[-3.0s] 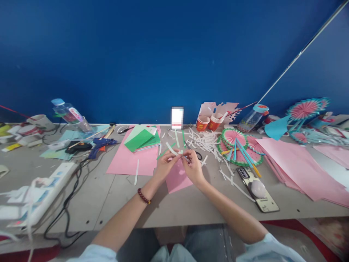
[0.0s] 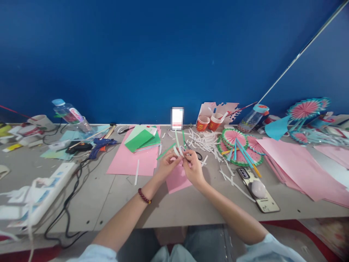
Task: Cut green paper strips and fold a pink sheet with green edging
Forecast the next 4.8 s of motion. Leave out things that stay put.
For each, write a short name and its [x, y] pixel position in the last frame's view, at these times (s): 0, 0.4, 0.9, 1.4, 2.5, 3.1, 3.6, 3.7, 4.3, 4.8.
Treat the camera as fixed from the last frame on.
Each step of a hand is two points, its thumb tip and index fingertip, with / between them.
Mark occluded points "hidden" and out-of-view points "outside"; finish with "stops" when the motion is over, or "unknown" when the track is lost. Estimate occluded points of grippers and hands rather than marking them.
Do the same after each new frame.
pale green paper strip: [176, 152] [174, 151] [175, 151] [175, 151] [166, 151] [178, 152] [173, 151] [173, 151] [173, 151] [177, 152]
white tape backing strip: [181, 151] [180, 151] [180, 152] [180, 152] [181, 155] [186, 154] [191, 148] [193, 146] [198, 149] hidden
left hand: [182, 158]/[182, 158] [181, 158]/[182, 158] [182, 159]/[183, 157] [180, 157]/[180, 158] [180, 158]/[181, 160] [181, 159]/[181, 161] [176, 152]/[177, 154] [175, 152]/[177, 154] [180, 159]/[181, 162] [180, 159]/[180, 163]
right hand: [184, 159]/[182, 156] [183, 158]/[181, 157] [183, 159]/[182, 154] [182, 158]/[181, 154] [181, 160]/[181, 153] [187, 155]/[188, 150] [194, 149]/[192, 147] [196, 149]/[194, 145] [195, 149]/[194, 149] [180, 159]/[181, 162]

